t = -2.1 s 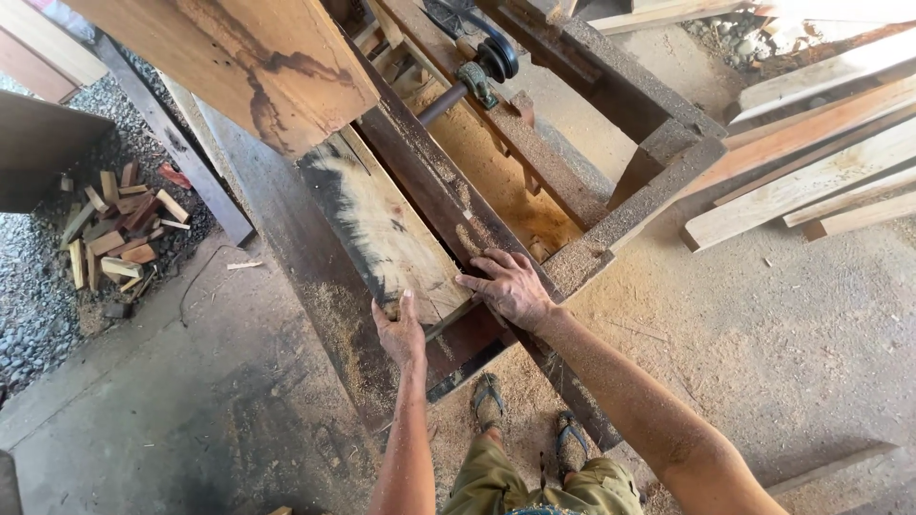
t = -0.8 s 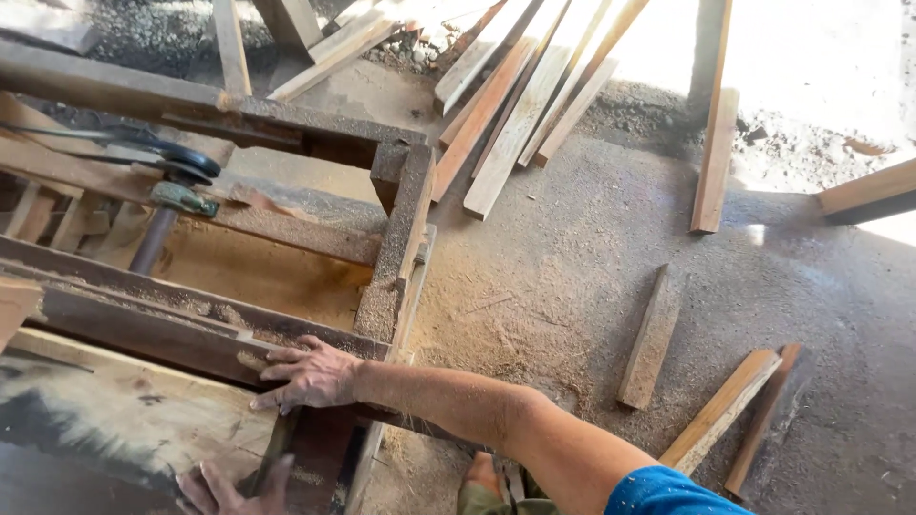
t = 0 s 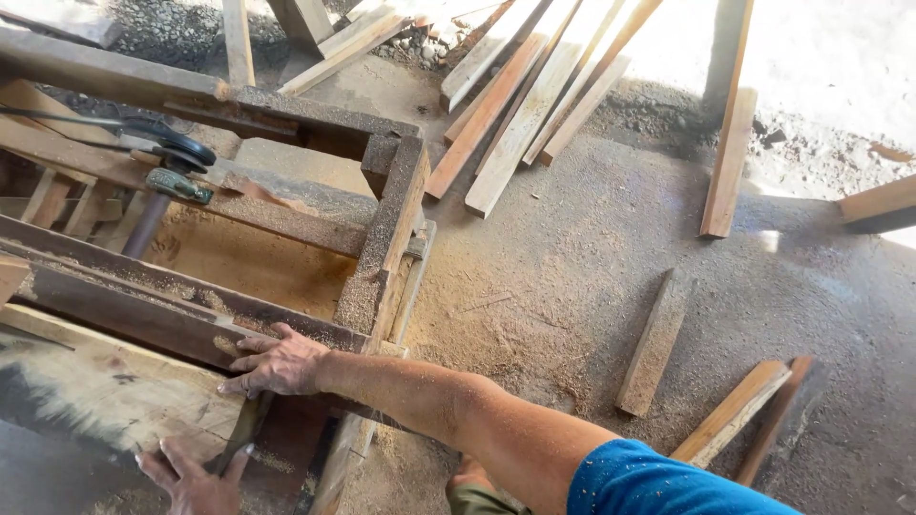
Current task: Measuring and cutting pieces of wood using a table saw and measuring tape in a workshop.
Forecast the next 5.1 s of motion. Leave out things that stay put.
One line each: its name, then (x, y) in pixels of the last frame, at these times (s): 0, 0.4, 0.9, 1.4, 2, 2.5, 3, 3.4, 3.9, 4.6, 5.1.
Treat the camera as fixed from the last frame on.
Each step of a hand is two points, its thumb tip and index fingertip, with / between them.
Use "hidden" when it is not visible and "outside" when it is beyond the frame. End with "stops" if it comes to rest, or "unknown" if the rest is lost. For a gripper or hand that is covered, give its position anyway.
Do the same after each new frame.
thick dark-stained wood block: (114, 393) (117, 387) (112, 386) (105, 382) (92, 398) (85, 404) (80, 398) (73, 395) stops
left hand: (246, 446)/(154, 446) (241, 447)/(151, 442) (233, 443)/(144, 441) (235, 441)/(146, 441) (224, 438)/(132, 430) (223, 439)/(129, 432) (215, 437)/(121, 429) (207, 436)/(116, 426) (205, 434)/(113, 426) (196, 432)/(103, 422) (194, 428)/(101, 421)
right hand: (257, 393)/(217, 393) (254, 386)/(213, 391) (247, 390)/(209, 389) (243, 388)/(205, 387) (231, 391)/(197, 386) (221, 393)/(191, 383) (214, 387)/(182, 380) (209, 386)/(177, 378) (208, 386)/(175, 377) (204, 380)/(173, 375) (202, 377)/(170, 373)

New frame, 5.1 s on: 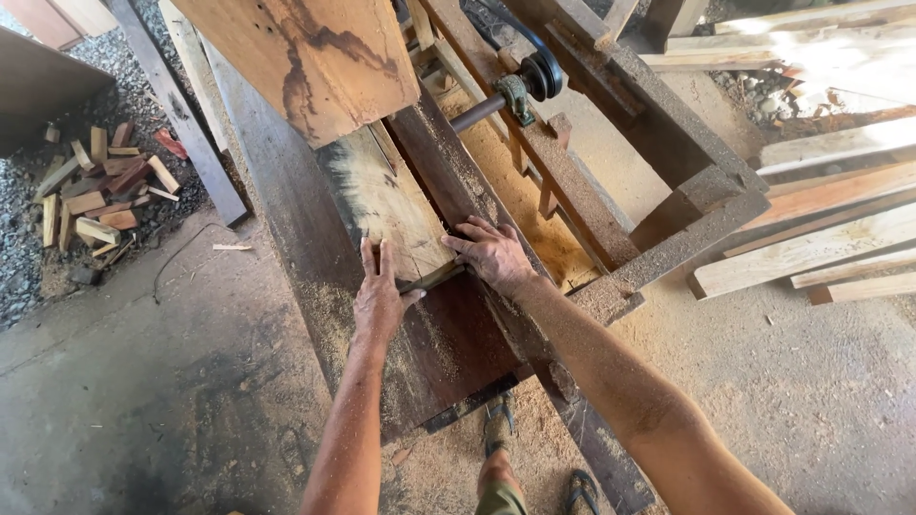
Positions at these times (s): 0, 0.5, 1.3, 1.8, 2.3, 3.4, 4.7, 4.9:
thick dark-stained wood block: (384, 205) (384, 200) (378, 197) (380, 196) (377, 194) (375, 189) (373, 180) (371, 180)
left hand: (421, 292)/(380, 238) (420, 290)/(379, 236) (415, 284)/(376, 230) (415, 280)/(374, 226) (415, 276)/(372, 223) (409, 267)/(368, 213) (401, 255)/(364, 203) (402, 254)/(363, 203)
right hand: (457, 262)/(440, 241) (455, 261)/(439, 238) (452, 251)/(435, 231) (449, 248)/(435, 229) (448, 246)/(433, 227) (442, 237)/(426, 218) (436, 223)/(420, 204) (436, 224)/(421, 204)

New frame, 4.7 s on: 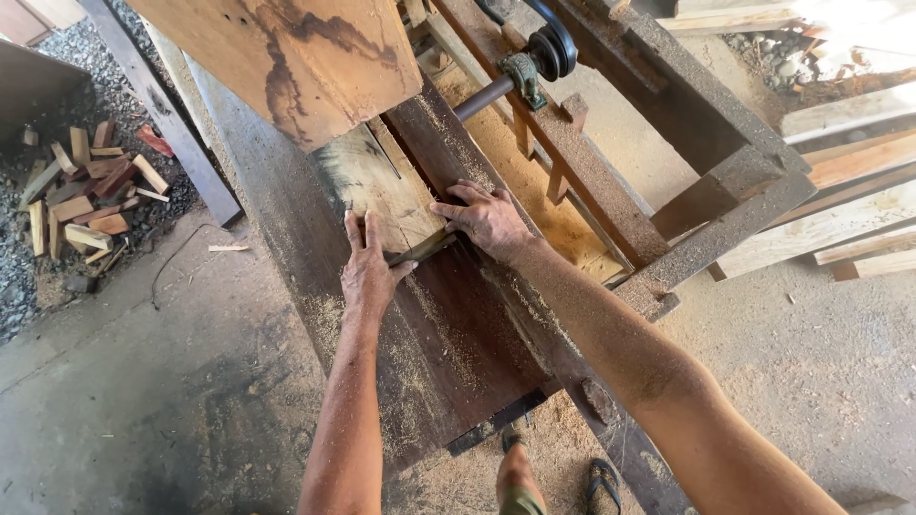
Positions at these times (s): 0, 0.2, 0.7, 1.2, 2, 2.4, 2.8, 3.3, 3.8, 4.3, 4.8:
thick dark-stained wood block: (375, 186) (374, 186) (375, 187) (364, 179) (374, 177) (373, 175) (372, 174) (374, 171) (372, 173) (372, 169) (369, 161)
left hand: (411, 266)/(366, 212) (412, 265)/(365, 211) (413, 259)/(363, 204) (413, 254)/(366, 197) (405, 248)/(358, 194) (406, 246)/(358, 192) (402, 244)/(356, 187) (400, 240)/(353, 183) (399, 239)/(354, 182) (396, 235)/(351, 177) (393, 228)/(348, 170)
right hand: (447, 231)/(429, 210) (447, 232)/(430, 210) (446, 225)/(430, 204) (447, 219)/(427, 199) (439, 215)/(421, 196) (436, 209)/(418, 189) (434, 206)/(416, 184) (430, 201)/(413, 179) (428, 200)/(412, 179) (426, 195)/(410, 174) (422, 187)/(405, 166)

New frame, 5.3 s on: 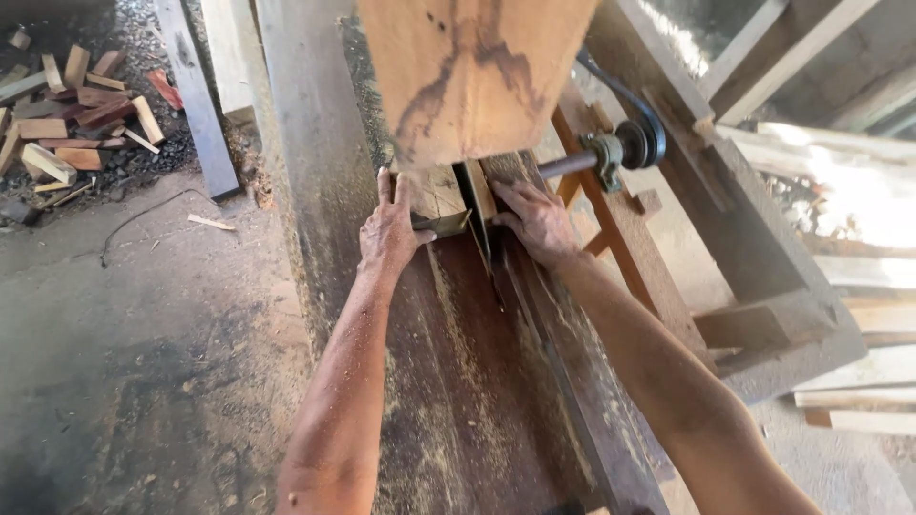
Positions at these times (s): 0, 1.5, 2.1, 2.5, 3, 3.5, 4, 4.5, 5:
thick dark-stained wood block: (422, 179) (393, 137) stops
thin pale wood slat: (479, 190) outside outside outside (783, 139) outside outside outside outside
left hand: (429, 239)/(397, 170) (369, 239)/(330, 225) (370, 236)/(332, 221) (370, 233)/(333, 218) (362, 235)/(326, 215) outside/(433, 475) outside outside outside
right hand: (493, 220)/(491, 187) outside/(428, 1) outside outside (899, 299)/(863, 273) outside outside outside outside

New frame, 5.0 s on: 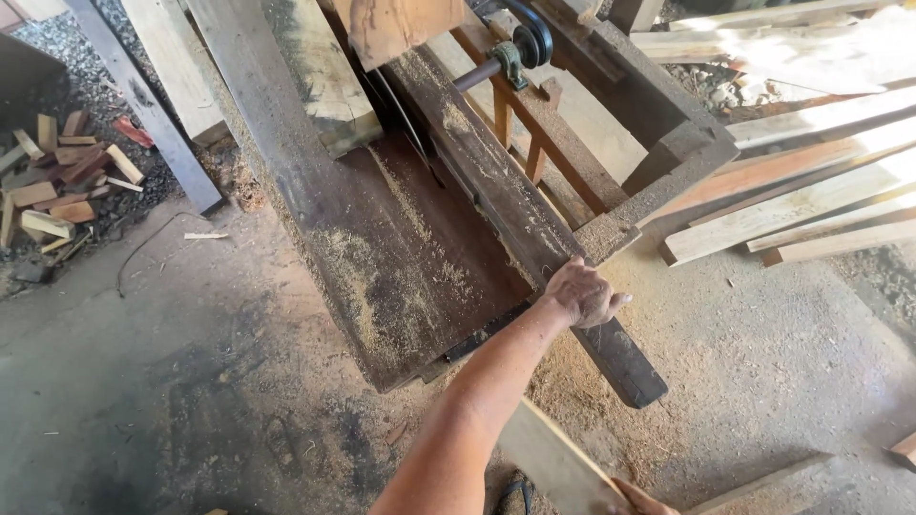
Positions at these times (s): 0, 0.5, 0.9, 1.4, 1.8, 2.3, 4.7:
thick dark-stained wood block: (322, 79) (322, 79) (322, 79) (322, 79) (322, 79) hidden (283, 45)
thin pale wood slat: (555, 461) (553, 464) (552, 466) (671, 436) (625, 407) (406, 487) hidden
left hand: (628, 300)/(590, 313) (628, 300)/(589, 315) (631, 304)/(588, 315) (471, 441)/(472, 444) outside outside (304, 120)/(262, 101)

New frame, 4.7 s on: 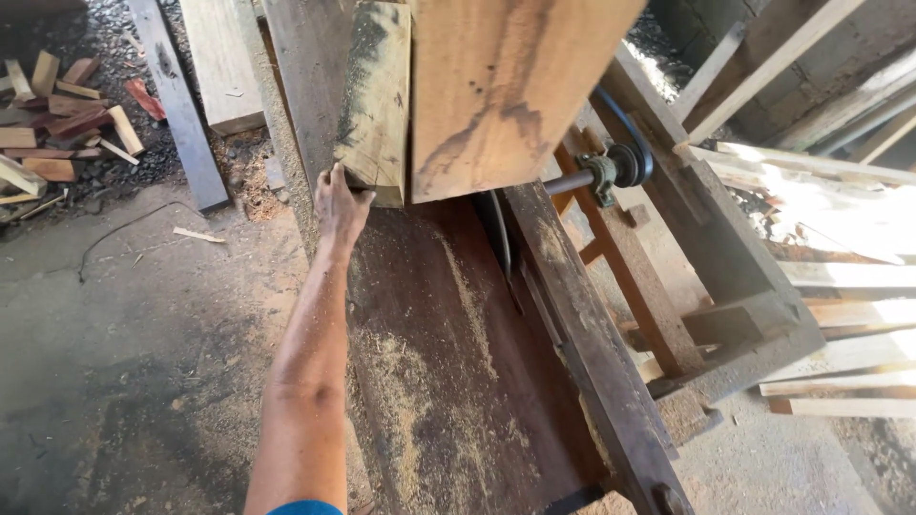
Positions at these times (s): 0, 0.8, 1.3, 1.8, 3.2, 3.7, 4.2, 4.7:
thick dark-stained wood block: (375, 100) (361, 304) outside outside outside outside outside outside
left hand: (384, 194)/(343, 162) (348, 381)/(355, 359) outside outside (576, 474)/(513, 435) (559, 438)/(511, 402) (554, 423)/(502, 392) (547, 409)/(498, 377)

